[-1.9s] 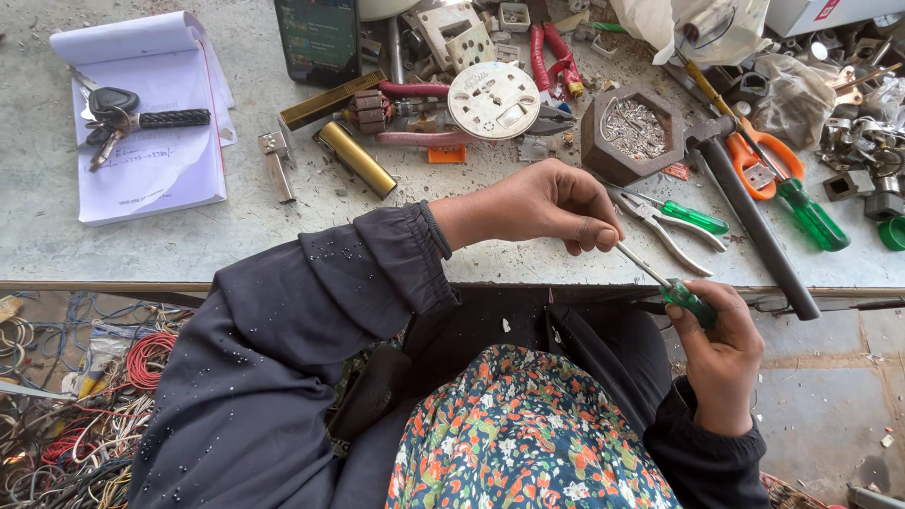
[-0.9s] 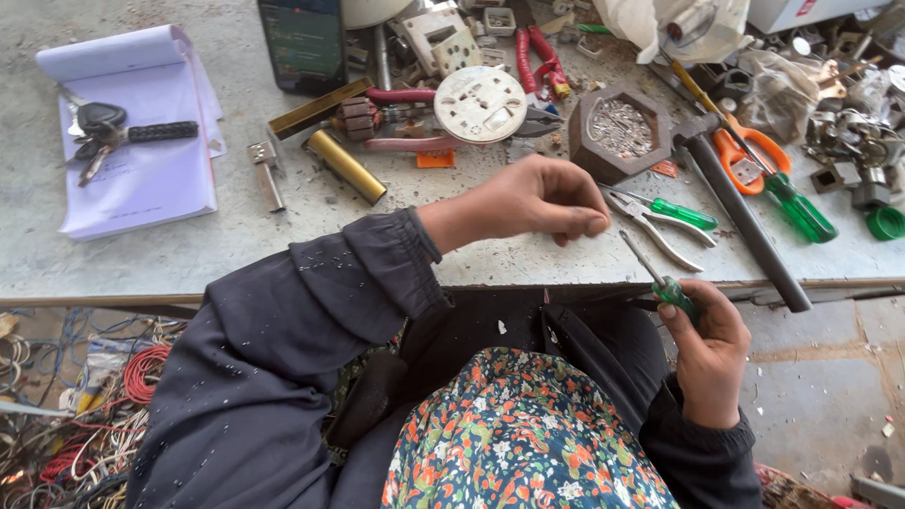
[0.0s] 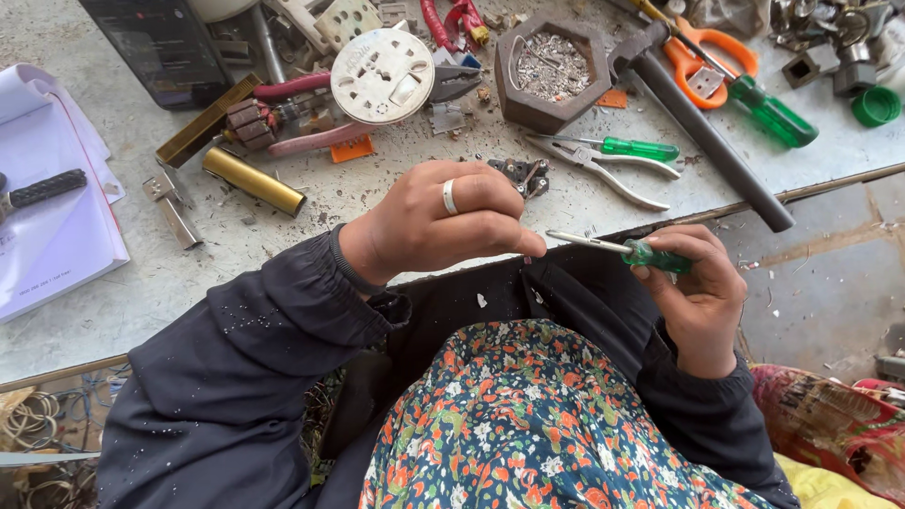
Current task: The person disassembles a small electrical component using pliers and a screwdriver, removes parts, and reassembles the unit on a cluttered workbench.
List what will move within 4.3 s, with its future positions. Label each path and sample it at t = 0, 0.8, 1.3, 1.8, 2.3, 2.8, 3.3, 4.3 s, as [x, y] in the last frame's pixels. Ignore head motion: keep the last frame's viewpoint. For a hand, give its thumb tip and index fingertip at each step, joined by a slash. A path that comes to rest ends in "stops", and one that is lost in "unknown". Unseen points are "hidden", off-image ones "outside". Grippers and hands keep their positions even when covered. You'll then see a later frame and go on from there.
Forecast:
green-handled screwdriver: [629, 252] [622, 258] [636, 243] [639, 238] [632, 241] [632, 244] [720, 223] [750, 109]
dark metal hammer: [699, 127] [699, 127] [699, 127] [699, 127] [699, 127] [699, 127] [699, 127] [700, 106]
small black and metal electrical component: [520, 177] [520, 177] [520, 177] [520, 177] [520, 177] [520, 177] [509, 192] [540, 106]
left hand: [531, 259]/[521, 238] [532, 240]/[545, 227] [522, 200]/[520, 193] [514, 177]/[514, 194] [531, 210]/[534, 195] [531, 214]/[538, 203] [525, 225]/[529, 173] [551, 147]/[556, 75]
right hand: [638, 266]/[652, 241] [632, 272]/[643, 249] [642, 263]/[660, 241] [643, 261]/[663, 236] [639, 261]/[656, 239] [638, 264]/[655, 243] [716, 234]/[740, 228] [702, 142]/[726, 107]

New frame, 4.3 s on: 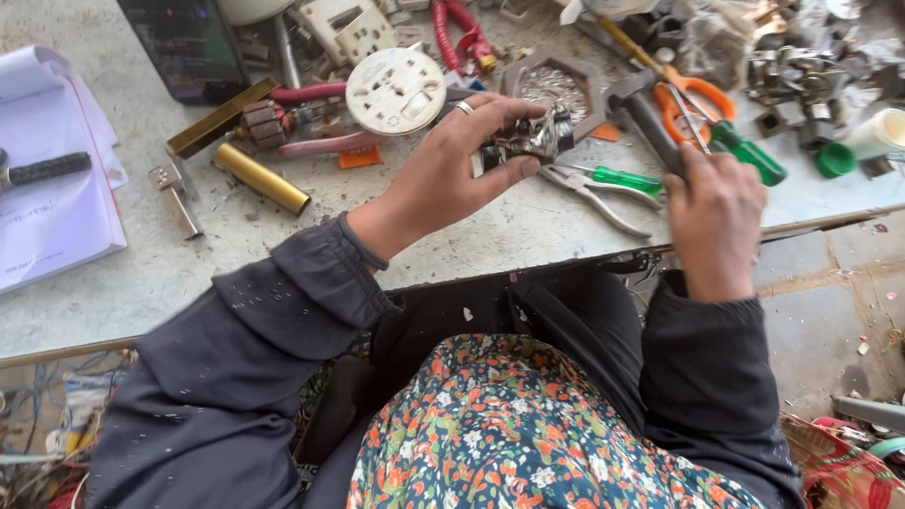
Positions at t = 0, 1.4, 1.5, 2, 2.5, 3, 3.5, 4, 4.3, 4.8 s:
dark metal hammer: [667, 148] [743, 83] [871, 70] [735, 88] [635, 101] [650, 104] [720, 44] [662, 84] [721, 30] [648, 91]
small black and metal electrical component: [526, 139] [548, 88] [547, 84] [551, 86] [543, 83] [546, 91] [543, 74] stops
left hand: [534, 173]/[540, 112] [549, 104]/[551, 38] [548, 108]/[549, 43] [543, 107]/[546, 43] [541, 105]/[541, 37] [538, 104]/[539, 38] [536, 93]/[531, 27] stops
right hand: [671, 181]/[692, 151] [724, 146]/[745, 78] [801, 124]/[887, 63] [707, 140]/[743, 78] [637, 154]/[651, 84] [640, 156]/[655, 90] [693, 107]/[712, 59] [635, 124]/[653, 63] [693, 118]/[739, 46] [632, 145]/[647, 72]

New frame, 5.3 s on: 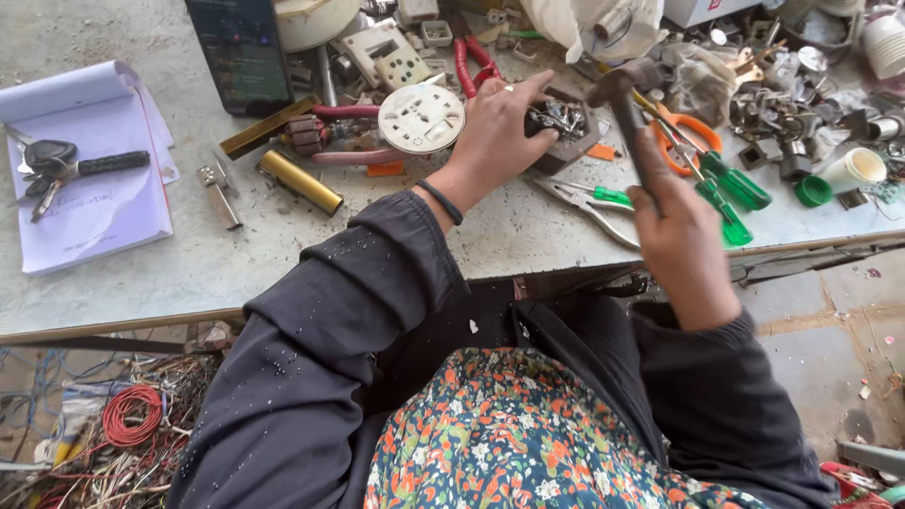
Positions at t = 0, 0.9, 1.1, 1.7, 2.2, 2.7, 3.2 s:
dark metal hammer: [633, 141] [704, 134] [621, 149] [665, 116] [627, 157] [692, 123] [620, 172]
left hand: [553, 135]/[551, 69] [544, 136]/[543, 76] [547, 136]/[546, 72] [546, 139]/[546, 73] [549, 133]/[545, 67] [554, 131]/[548, 92] [551, 130]/[547, 71]
right hand: [634, 194]/[650, 136] [666, 177]/[689, 130] [635, 190]/[653, 130] [646, 165]/[660, 115] [619, 197]/[638, 132] [668, 191]/[700, 128] [607, 210]/[631, 150]

